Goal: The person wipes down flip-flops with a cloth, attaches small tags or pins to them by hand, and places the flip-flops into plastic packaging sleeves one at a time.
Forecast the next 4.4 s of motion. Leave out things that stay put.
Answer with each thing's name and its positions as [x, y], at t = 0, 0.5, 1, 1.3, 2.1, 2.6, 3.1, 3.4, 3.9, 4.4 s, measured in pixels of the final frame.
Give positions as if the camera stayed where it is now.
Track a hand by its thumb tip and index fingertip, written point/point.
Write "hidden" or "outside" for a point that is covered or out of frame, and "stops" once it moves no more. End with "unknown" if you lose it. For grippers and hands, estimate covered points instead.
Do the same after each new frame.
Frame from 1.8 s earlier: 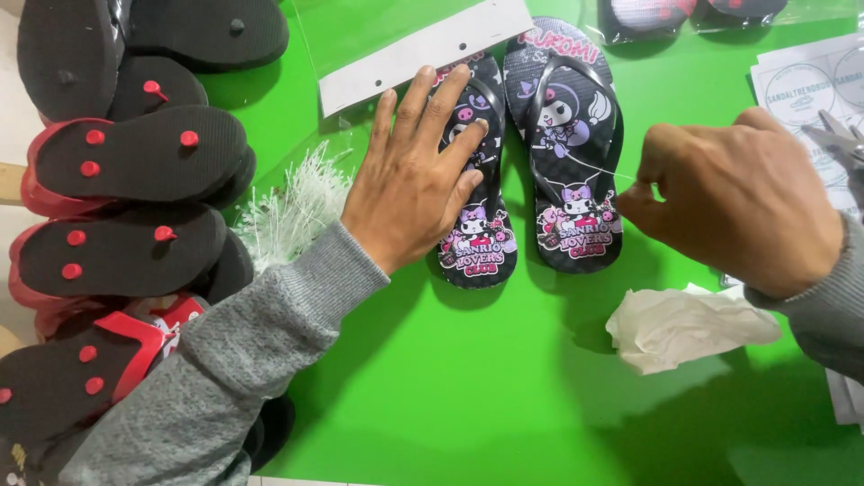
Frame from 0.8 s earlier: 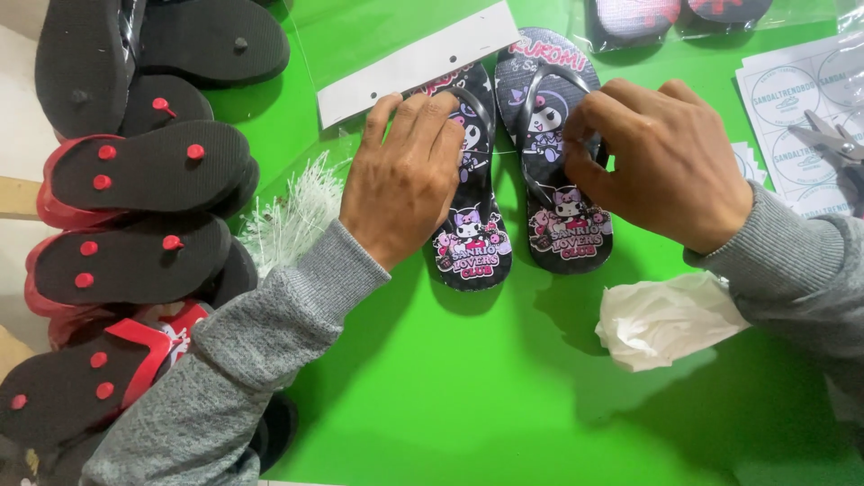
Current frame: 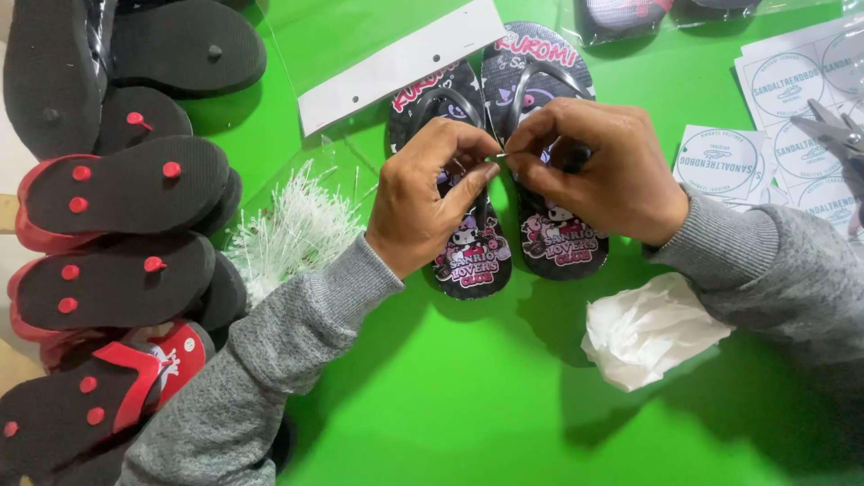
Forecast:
thin white plastic tag pin: [499, 157] [516, 167] [522, 189] [534, 189] [518, 184] [510, 175] [493, 171] [490, 167] [507, 167] [514, 161]
left hand: [493, 162]/[487, 149] [467, 155]/[462, 135] [473, 165]/[461, 137] [473, 166]/[464, 133] [465, 160]/[467, 134] [448, 148]/[453, 160] [479, 185]/[483, 171] [479, 188]/[476, 158] [473, 179]/[473, 168] [468, 170]/[446, 118]
right hand: [516, 165]/[517, 149] [535, 172]/[533, 161] [552, 185]/[548, 174] [570, 183]/[577, 189] [551, 209]/[538, 187] [529, 176]/[528, 178] [500, 170]/[510, 167] [496, 171]/[506, 168] [526, 166]/[524, 163] [538, 177]/[540, 172]

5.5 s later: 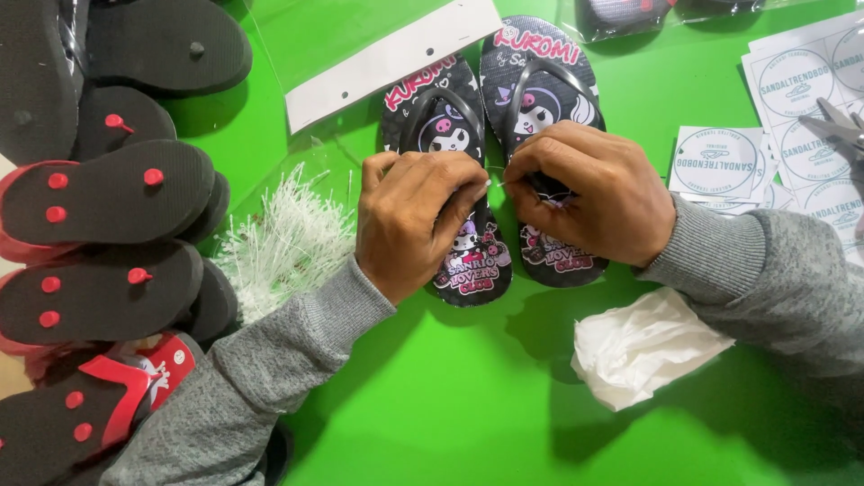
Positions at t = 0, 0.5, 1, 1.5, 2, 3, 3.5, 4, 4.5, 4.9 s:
left hand: [485, 180]/[482, 179] [487, 179]/[484, 182] [490, 186]/[486, 188] [487, 188]/[486, 194] [487, 188]/[485, 193] [484, 189]/[483, 197] [485, 192]/[484, 195] [489, 200]/[468, 178] [418, 189]/[389, 133] [390, 126]/[367, 71]
right hand: [513, 181]/[512, 177] [510, 182]/[508, 176] [505, 184]/[508, 182] [502, 187]/[507, 185] [502, 183]/[506, 187] [520, 192]/[506, 188] [514, 190]/[504, 189] [528, 158]/[521, 155] [733, 145]/[738, 114] [533, 159]/[484, 146]

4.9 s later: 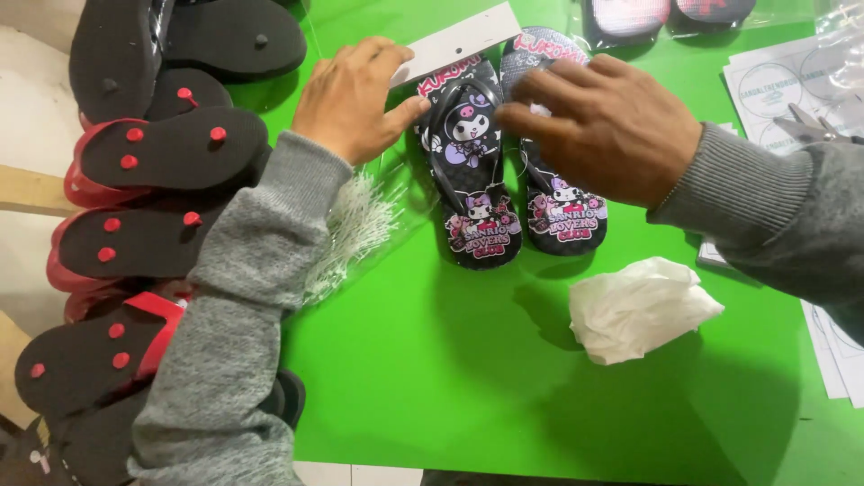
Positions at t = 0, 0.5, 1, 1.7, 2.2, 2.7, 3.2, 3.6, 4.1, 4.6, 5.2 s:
pair of black Kuromi flip-flops: [513, 149] [514, 149] [515, 151] [533, 167] [595, 124] [594, 128] [532, 90] [512, 109] [483, 114] stops
clear plastic sleeve with white header: [412, 27] [417, 26] [415, 23] [417, 25] [429, 13] [445, 9] [446, 20] [445, 27] [458, 39] [461, 39] [470, 45]
left hand: [425, 103]/[408, 57] [411, 94]/[405, 60] [405, 97]/[402, 60] [395, 83]/[397, 66] [430, 44]/[432, 10] [472, 37]/[471, 11] [512, 60]/[503, 62] [476, 60]/[478, 63] [468, 214]/[471, 37] [475, 201]/[456, 56] [462, 197]/[453, 83]
right hand: [549, 129]/[508, 113] [510, 108]/[478, 101] [545, 121]/[503, 126] [557, 143]/[515, 126] [604, 128]/[583, 99] [593, 91]/[592, 82] [520, 77]/[540, 88] [577, 156]/[521, 21] [587, 199]/[507, 50] [583, 204]/[497, 62] [582, 199]/[499, 81]

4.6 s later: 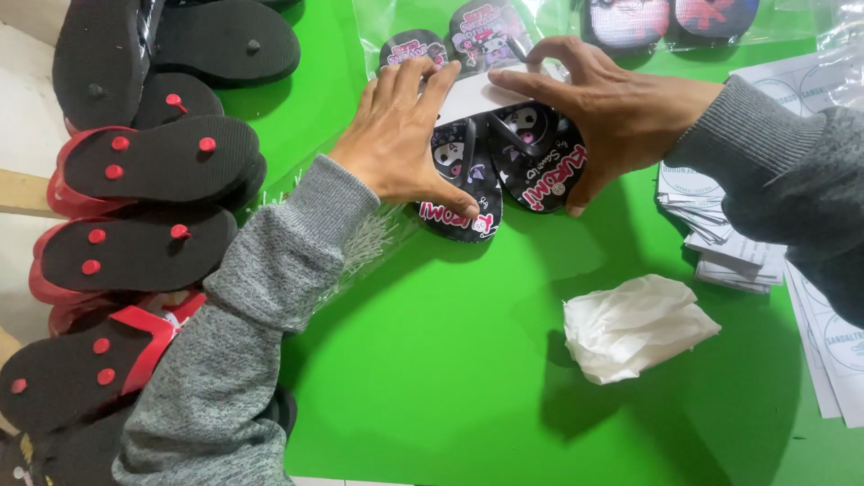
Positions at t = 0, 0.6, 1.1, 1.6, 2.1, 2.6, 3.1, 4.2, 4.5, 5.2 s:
pair of black Kuromi flip-flops: [483, 121] [487, 124] [474, 117] [473, 104] [474, 83] [470, 96] [470, 84] [453, 61] [441, 55] [445, 36]
clear plastic sleeve with white header: [462, 49] [471, 55] [469, 58] [471, 53] [466, 43] [451, 48] [451, 51] [450, 54] [443, 59] [451, 35]
left hand: [474, 214]/[457, 66] [461, 210]/[453, 94] [393, 149]/[407, 101] [395, 124]/[395, 113] [398, 130]/[410, 114] [463, 218]/[449, 64] [468, 207]/[467, 67] [457, 185]/[392, 87] [453, 165]/[390, 98] [458, 69]/[457, 79]
right hand: [584, 219]/[498, 74] [584, 214]/[501, 93] [482, 266]/[425, 180] [466, 236]/[437, 167] [481, 204]/[450, 159] [569, 187]/[502, 34] [560, 173]/[489, 47] [545, 146]/[513, 37] [547, 115]/[520, 57] [481, 177]/[459, 126]

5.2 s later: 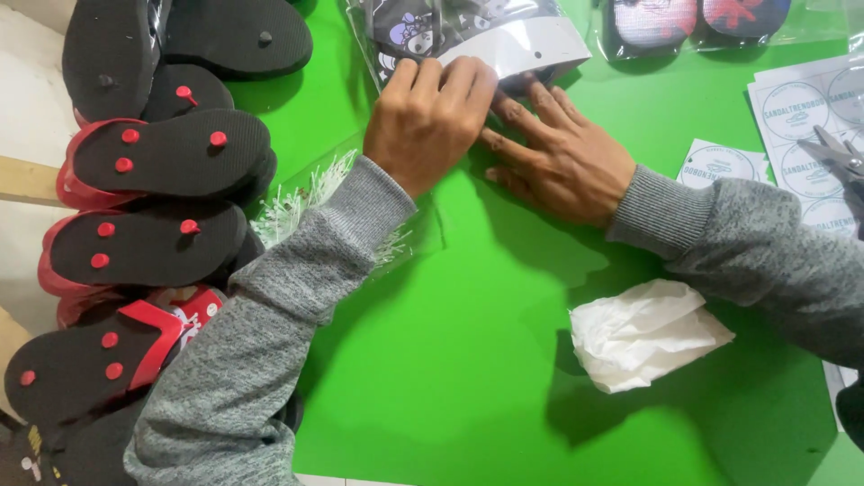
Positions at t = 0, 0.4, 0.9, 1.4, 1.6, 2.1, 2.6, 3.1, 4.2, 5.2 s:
pair of black Kuromi flip-flops: [459, 34] [456, 41] [473, 39] [480, 45] [475, 50] [475, 50] [477, 48] [480, 43] [479, 33] [474, 54]
clear plastic sleeve with white header: [466, 34] [476, 48] [492, 51] [489, 61] [484, 65] [485, 64] [486, 61] [484, 57] [492, 47] [480, 71]
crumpled white cloth: [645, 335] [645, 335] [645, 335] [645, 335] [645, 335] [645, 335] [645, 335] [645, 335] [645, 335] [596, 151]
white paper logo tag: [722, 166] [722, 166] [722, 166] [722, 166] [722, 166] [701, 157] [703, 159] [580, 150] [437, 21] [420, 36]
left hand: [472, 68]/[471, 78] [522, 109]/[517, 124] [523, 123]/[524, 131] [500, 137]/[487, 107] [500, 146]/[492, 105] [501, 145]/[501, 103] [506, 131]/[504, 103] [517, 113]/[496, 108] [526, 110]/[514, 127] [500, 267]/[494, 201]
right hand: [491, 179]/[470, 126] [494, 125]/[490, 105] [479, 120]/[459, 78] [629, 163]/[608, 136] [694, 172]/[686, 98] [700, 183]/[700, 121] [704, 163]/[702, 139] [613, 177]/[584, 156] [466, 109]/[444, 56] [636, 175]/[611, 134]

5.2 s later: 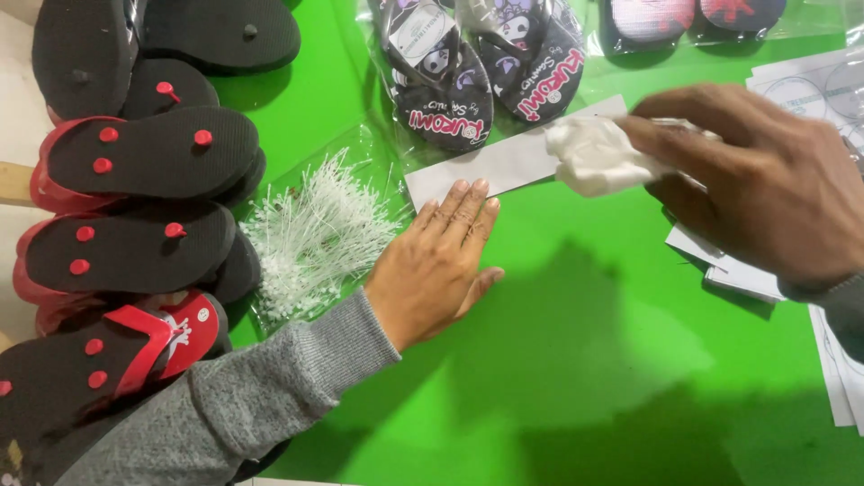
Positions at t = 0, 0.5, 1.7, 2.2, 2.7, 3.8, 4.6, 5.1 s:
crumpled white cloth: [605, 153] [543, 142] outside [355, 83] hidden outside [514, 160] [436, 173]
left hand: [503, 270]/[497, 202] [498, 266]/[497, 203] [520, 256]/[500, 148] [520, 256]/[498, 147] [523, 261]/[509, 157] [519, 265]/[518, 169] [484, 224]/[456, 121] [429, 246]/[411, 125]
right hand: [643, 176]/[618, 134] [594, 154]/[560, 143] outside/[376, 4] [377, 53]/[360, 59] unknown

